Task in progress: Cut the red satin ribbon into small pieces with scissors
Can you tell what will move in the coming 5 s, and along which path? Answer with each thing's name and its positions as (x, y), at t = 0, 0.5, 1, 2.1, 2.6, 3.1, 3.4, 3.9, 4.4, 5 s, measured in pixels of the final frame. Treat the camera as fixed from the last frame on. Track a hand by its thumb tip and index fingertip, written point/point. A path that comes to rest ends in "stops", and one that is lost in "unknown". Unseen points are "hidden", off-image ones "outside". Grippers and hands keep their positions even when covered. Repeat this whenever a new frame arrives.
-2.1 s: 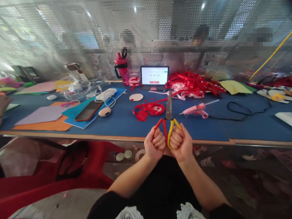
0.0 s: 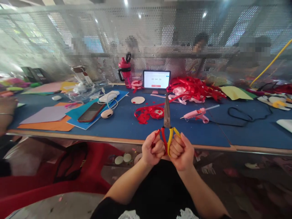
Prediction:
scissors with red and yellow handles: (167, 127) (168, 139) (167, 135) (166, 136) (166, 137) (166, 136) (157, 126) (155, 125) (150, 116) (166, 116)
left hand: (154, 132)/(153, 143) (148, 141)/(144, 150) (150, 141)/(147, 151) (152, 141)/(149, 152) (152, 142)/(150, 153) (152, 143)/(150, 155) (152, 135)/(148, 144) (151, 130)/(148, 141) (150, 126)/(151, 134) (168, 128)/(171, 130)
right hand: (182, 134)/(185, 147) (190, 143)/(194, 154) (185, 143)/(188, 156) (183, 143)/(186, 156) (182, 144)/(185, 157) (180, 144)/(182, 158) (176, 132)/(177, 144) (173, 128)/(172, 141) (161, 132)/(161, 123) (172, 125)/(169, 122)

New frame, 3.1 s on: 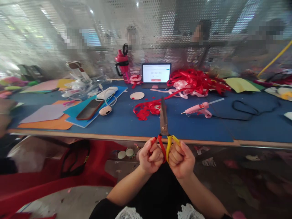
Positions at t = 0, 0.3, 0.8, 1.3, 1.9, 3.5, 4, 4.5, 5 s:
scissors with red and yellow handles: (164, 133) (155, 124) (153, 123) (147, 113) (164, 113) (231, 88) stops
scissors with red and yellow handles: hidden hidden hidden hidden hidden (211, 78) (212, 81) (213, 89) (159, 127)
left hand: (149, 143)/(148, 154) (149, 133)/(145, 143) (148, 129)/(146, 139) (146, 124)/(148, 132) (165, 126)/(169, 127) unknown
right hand: (178, 143)/(181, 156) (174, 130)/(176, 142) (171, 125)/(170, 139) (158, 130)/(158, 120) (170, 123)/(167, 119) (206, 80)/(207, 79) unknown

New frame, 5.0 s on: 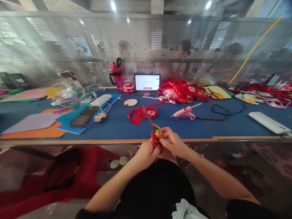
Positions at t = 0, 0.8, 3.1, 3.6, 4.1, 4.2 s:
scissors with red and yellow handles: (215, 95) hidden (212, 93) (187, 100) (138, 114) (135, 112)
scissors with red and yellow handles: (153, 129) (167, 131) (149, 117) stops
left hand: (159, 146)/(160, 149) (167, 155)/(161, 156) unknown
right hand: (161, 142)/(160, 133) (157, 142)/(156, 131) (209, 90)/(216, 94) unknown

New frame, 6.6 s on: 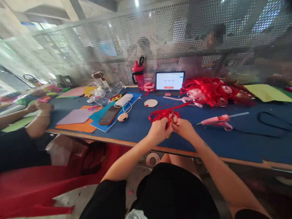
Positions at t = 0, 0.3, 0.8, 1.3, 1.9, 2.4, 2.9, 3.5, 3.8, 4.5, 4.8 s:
scissors with red and yellow handles: (171, 123) (182, 115) (215, 109) (205, 106) (201, 112) (186, 120) (177, 120) (181, 124) (181, 124) (181, 124) (182, 121)
small piece of red satin ribbon: hidden hidden hidden hidden (156, 109) (169, 95) (167, 103) (170, 106) stops
left hand: (168, 124)/(165, 127) (189, 140)/(182, 140) (166, 110)/(160, 113) (155, 111)/(150, 110) (156, 112)/(157, 111) (168, 100)/(166, 103) (165, 105)/(163, 107) (170, 107)/(168, 111) stops
right hand: (168, 124)/(172, 126) (178, 122)/(168, 120) (215, 111)/(198, 115) (208, 104)/(195, 114) (202, 111)/(188, 120) (185, 120)/(182, 127) (176, 122)/(175, 128) (180, 124)/(178, 131) (180, 124)/(179, 131) (178, 125)/(183, 133) (182, 122)/(180, 130)

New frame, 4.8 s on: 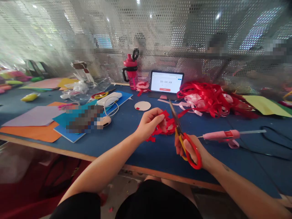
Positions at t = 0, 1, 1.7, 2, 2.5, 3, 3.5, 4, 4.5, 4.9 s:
small piece of red satin ribbon: (165, 114) (164, 111) (166, 114) (167, 114) (163, 113) (164, 114) (164, 115) (164, 115) (160, 112) (161, 108)
left hand: (165, 115)/(163, 121) (163, 113)/(162, 118) (165, 117)/(163, 122) (165, 117)/(163, 123) (163, 115)/(162, 120) (162, 115)/(160, 121) (162, 115)/(161, 122) (164, 117)/(161, 123) (157, 113)/(161, 118) (163, 109)/(165, 111)
right hand: (183, 140)/(177, 148) (177, 148)/(175, 145) (181, 147)/(177, 148) (180, 147)/(178, 150) (178, 145)/(178, 149) (180, 145)/(175, 148) (184, 146)/(175, 149) (183, 144)/(180, 152) (192, 141)/(176, 151) (200, 135)/(174, 146)

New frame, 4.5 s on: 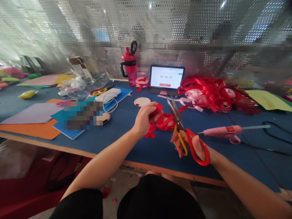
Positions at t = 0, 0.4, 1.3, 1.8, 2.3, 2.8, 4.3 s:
small piece of red satin ribbon: (159, 108) (161, 104) (165, 108) (165, 110) (165, 110) (161, 110) (164, 107)
left hand: (156, 109)/(161, 114) (163, 105)/(165, 107) (164, 112)/(164, 119) (163, 113)/(163, 120) (163, 114)/(161, 120) (159, 112)/(163, 117) (165, 112)/(164, 116)
right hand: (193, 138)/(176, 147) (201, 131)/(174, 143) (179, 143)/(175, 138) (182, 145)/(176, 142) (177, 142)/(179, 146) (183, 140)/(175, 140) (179, 142)/(175, 139)

